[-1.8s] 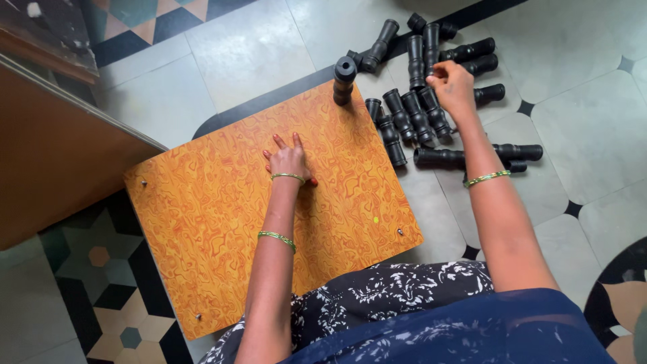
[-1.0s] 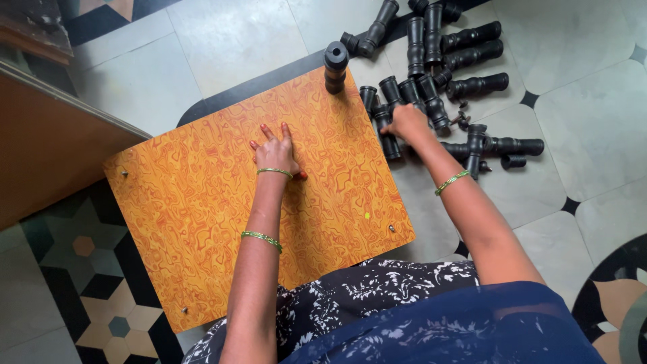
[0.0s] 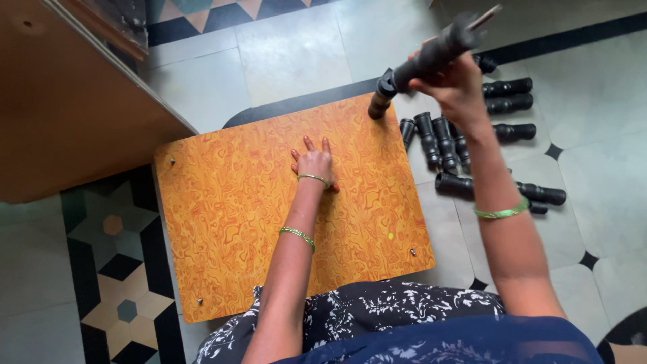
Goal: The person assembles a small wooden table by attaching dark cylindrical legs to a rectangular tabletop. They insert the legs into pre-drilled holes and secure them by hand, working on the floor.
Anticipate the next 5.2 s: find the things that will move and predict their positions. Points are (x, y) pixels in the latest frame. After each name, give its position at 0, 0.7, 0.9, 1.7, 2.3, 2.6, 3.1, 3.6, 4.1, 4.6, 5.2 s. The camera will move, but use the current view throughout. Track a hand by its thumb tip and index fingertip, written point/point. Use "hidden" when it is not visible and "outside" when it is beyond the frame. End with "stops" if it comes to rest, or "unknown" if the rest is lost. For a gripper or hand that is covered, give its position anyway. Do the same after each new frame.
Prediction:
black table leg with metal bolt: (435, 56) (402, 62) (403, 60) (404, 55) (393, 64) (398, 79) (410, 53) (405, 53) stops
right hand: (409, 86)/(426, 47) (385, 86)/(398, 64) (392, 88)/(393, 63) (394, 86)/(390, 61) (379, 88)/(395, 55) (391, 84)/(395, 66) (395, 85)/(398, 58) (389, 87)/(396, 43) (393, 93)/(407, 39) (382, 90)/(404, 39) (382, 81)/(410, 27)

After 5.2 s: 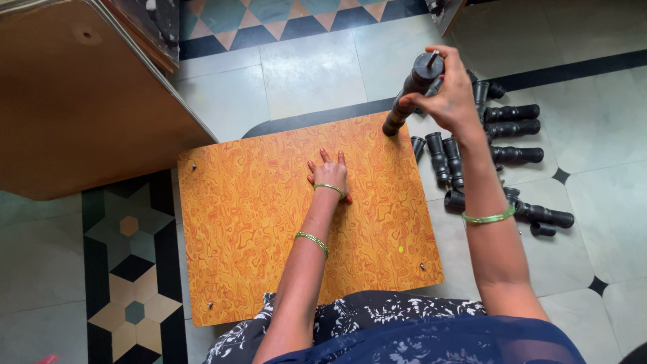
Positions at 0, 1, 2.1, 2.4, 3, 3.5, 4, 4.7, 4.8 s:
black hollow-ended table leg: (417, 148) (417, 148) (417, 148) (417, 148) (417, 148) (425, 156) (459, 138) (323, 155) (289, 163)
left hand: (348, 203)/(338, 151) (346, 201)/(335, 149) (348, 202)/(336, 147) (346, 203)/(335, 147) (345, 203)/(335, 147) (346, 204)/(335, 148) (350, 201)/(339, 147) (222, 219)/(192, 194) (226, 222)/(200, 209)
right hand: (400, 100)/(428, 52) (404, 99)/(412, 71) (446, 137)/(460, 122) (434, 164)/(452, 149) (428, 158)/(416, 140) (424, 158)/(418, 155) (448, 154)/(446, 137) (338, 157)/(352, 130) (308, 161)/(320, 133)

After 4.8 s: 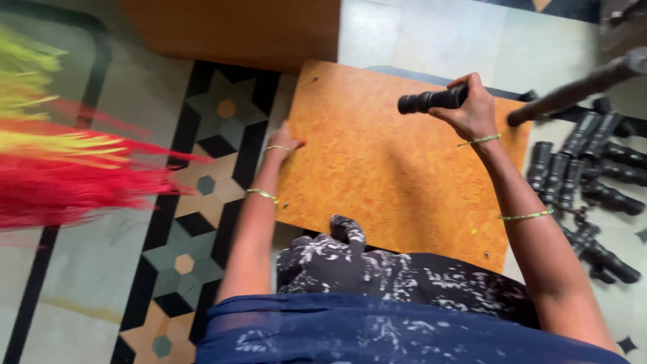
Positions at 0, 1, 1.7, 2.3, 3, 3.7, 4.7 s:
black hollow-ended table leg: (435, 100) (340, 71) (310, 55) stops
left hand: (305, 143)/(286, 120) (318, 128)/(314, 99) (317, 155)/(312, 98) (321, 155)/(312, 98) (322, 154)/(313, 98) (319, 155)/(313, 98) (319, 63)/(304, 38)
right hand: (431, 112)/(458, 88) (335, 77)/(350, 55) (310, 62)/(313, 40) (314, 67)/(315, 42) (312, 61)/(296, 39) (313, 62)/(320, 25) (356, 144)/(354, 93)

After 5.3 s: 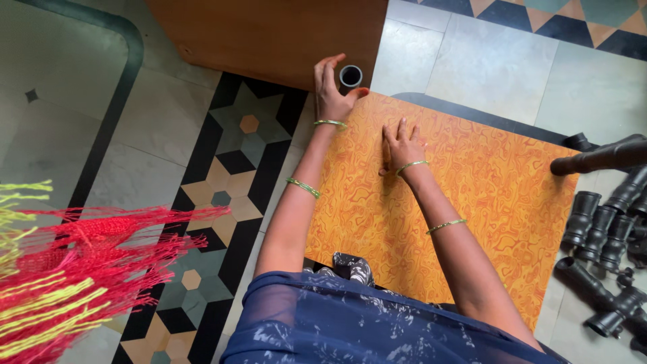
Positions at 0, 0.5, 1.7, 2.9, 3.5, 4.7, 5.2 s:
left hand: (364, 90)/(341, 59) (364, 86)/(347, 52) (352, 91)/(350, 58) (360, 90)/(355, 53) (365, 85)/(344, 58) (354, 91)/(359, 70) (356, 87)/(353, 70)

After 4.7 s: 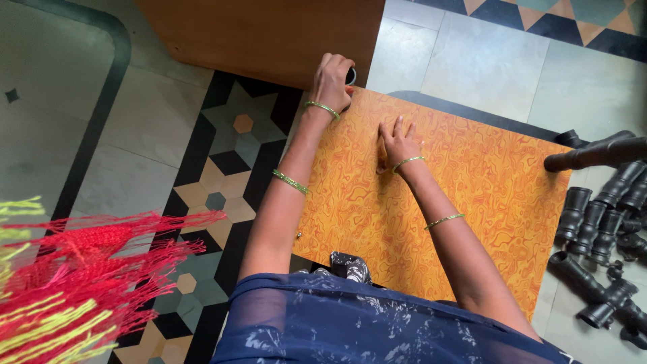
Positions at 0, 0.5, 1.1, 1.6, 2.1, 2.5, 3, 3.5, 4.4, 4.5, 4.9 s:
short black connector cap: hidden hidden hidden (609, 199) (609, 199) (609, 199) (625, 196) (646, 191) (349, 56) (345, 57) (355, 61)
left hand: (347, 88)/(351, 67) (349, 84)/(345, 66) (358, 84)/(377, 52) (436, 168)/(447, 138) (444, 194)/(457, 141) (442, 194)/(454, 140) (442, 194)/(456, 144) (443, 194)/(462, 147) (357, 176)/(370, 126) stops
right hand: (378, 174)/(382, 122) (381, 172)/(382, 122) (417, 185)/(414, 164) (589, 226)/(601, 219) (624, 240)/(635, 237) outside (605, 212)/(609, 200) (637, 200)/outside (347, 71)/(347, 46) (344, 72)/(343, 48) (357, 71)/(351, 55)

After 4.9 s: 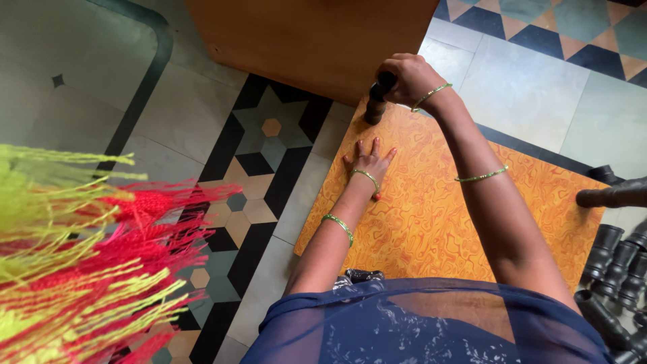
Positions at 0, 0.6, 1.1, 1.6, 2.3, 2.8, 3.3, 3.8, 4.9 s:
left hand: (375, 200)/(396, 147) (374, 199)/(395, 146) (375, 199)/(395, 146) (376, 198)/(396, 146) (376, 199)/(397, 147) (379, 198)/(398, 145) (398, 95)/(375, 73) (385, 98)/(383, 64) (387, 99)/(371, 64)
right hand: (386, 94)/(381, 77) (381, 95)/(374, 76) (381, 95)/(371, 76) (380, 98)/(387, 72) (385, 94)/(393, 65) (410, 161)/(426, 121) (405, 191)/(421, 138) stops

